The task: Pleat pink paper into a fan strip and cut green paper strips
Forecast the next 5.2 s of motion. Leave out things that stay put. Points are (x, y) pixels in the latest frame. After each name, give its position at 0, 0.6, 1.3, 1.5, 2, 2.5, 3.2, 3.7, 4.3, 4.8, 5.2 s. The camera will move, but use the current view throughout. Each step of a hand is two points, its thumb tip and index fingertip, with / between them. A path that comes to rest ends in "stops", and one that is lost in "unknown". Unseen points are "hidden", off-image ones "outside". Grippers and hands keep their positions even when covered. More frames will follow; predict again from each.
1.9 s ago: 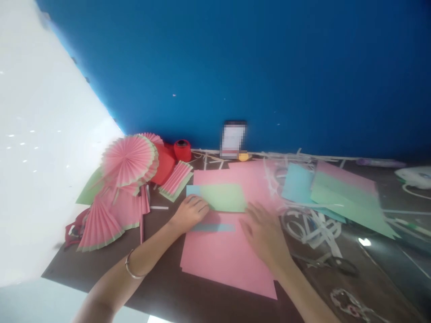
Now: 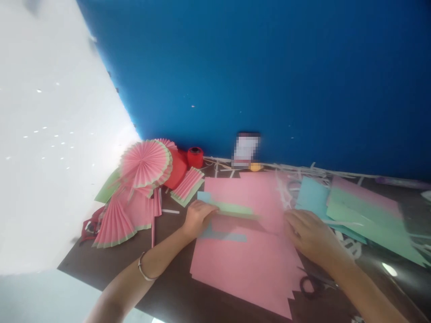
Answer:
folded light green paper: (233, 209) (233, 214) (244, 217) (256, 213) (245, 209) (237, 208) (234, 213) (232, 209) (234, 213) (237, 213) (252, 212)
left hand: (214, 210)/(217, 212) (224, 224)/(228, 224) (215, 225)/(225, 224) (214, 218)/(220, 217) (225, 216)/(224, 217) (224, 217)/(227, 218) (223, 228)/(230, 229) (213, 213)/(217, 215) (220, 223)/(227, 222) (219, 228)/(225, 229) (211, 217)/(215, 217)

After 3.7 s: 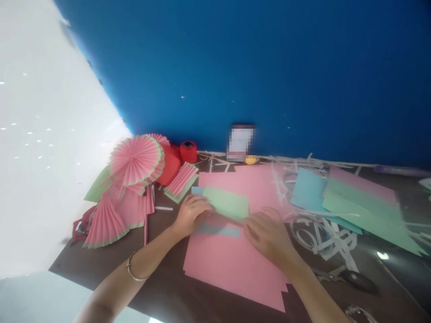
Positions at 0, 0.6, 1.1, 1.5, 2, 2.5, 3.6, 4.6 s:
folded light green paper: (226, 204) (227, 208) (231, 208) (245, 206) (230, 202) (237, 200) (232, 207) (235, 192)
left hand: (206, 208)/(210, 211) (213, 219)/(221, 217) (213, 223)/(219, 224) (205, 212)/(209, 213) (214, 209)/(215, 203) (217, 215)/(219, 211) (219, 218)/(222, 217) (217, 218)/(217, 206)
right hand: (250, 222)/(251, 232) (238, 224)/(230, 224) (245, 223)/(235, 221) (270, 217)/(254, 213) (238, 226)/(232, 219) (240, 221)/(236, 221) (231, 228)/(231, 228) (248, 215)/(249, 214)

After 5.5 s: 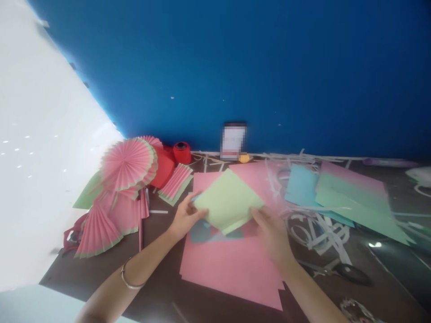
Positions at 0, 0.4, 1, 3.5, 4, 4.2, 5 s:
folded light green paper: (228, 201) (225, 215) (221, 216) (205, 198) (196, 190) (197, 191) (203, 195)
black-handled scissors: (327, 270) (327, 270) (327, 270) hidden (239, 221) (238, 226) (235, 226)
left hand: (208, 211)/(203, 191) (209, 213)/(209, 210) (206, 208)/(207, 212) (193, 199)/(195, 200) (184, 193)/(187, 195) (185, 193)/(189, 194) (191, 196)/(194, 196)
right hand: (252, 208)/(248, 212) (250, 209)/(246, 213) (238, 213)/(237, 218) unknown

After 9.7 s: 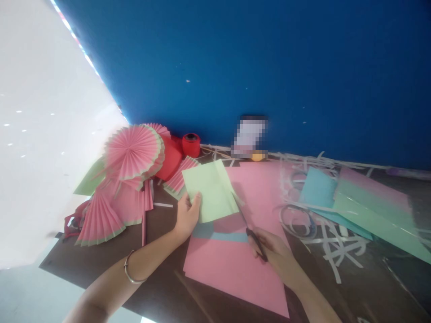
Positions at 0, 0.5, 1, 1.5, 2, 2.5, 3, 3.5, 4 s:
folded light green paper: (211, 192) (218, 196) (223, 203) stops
left hand: (200, 192)/(201, 193) (205, 196)/(208, 195) (209, 201)/(212, 203) stops

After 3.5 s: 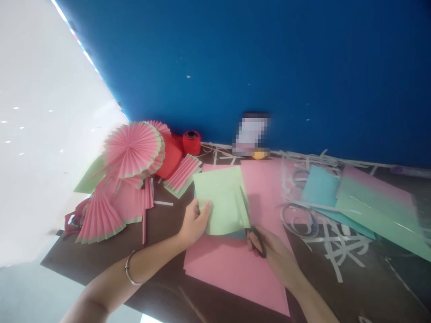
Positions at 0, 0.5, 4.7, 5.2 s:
folded light green paper: (222, 202) (221, 202) (231, 215) (236, 222)
left hand: (210, 200)/(213, 199) (209, 199)/(213, 202) (218, 213)/(221, 216) (222, 218)/(224, 220)

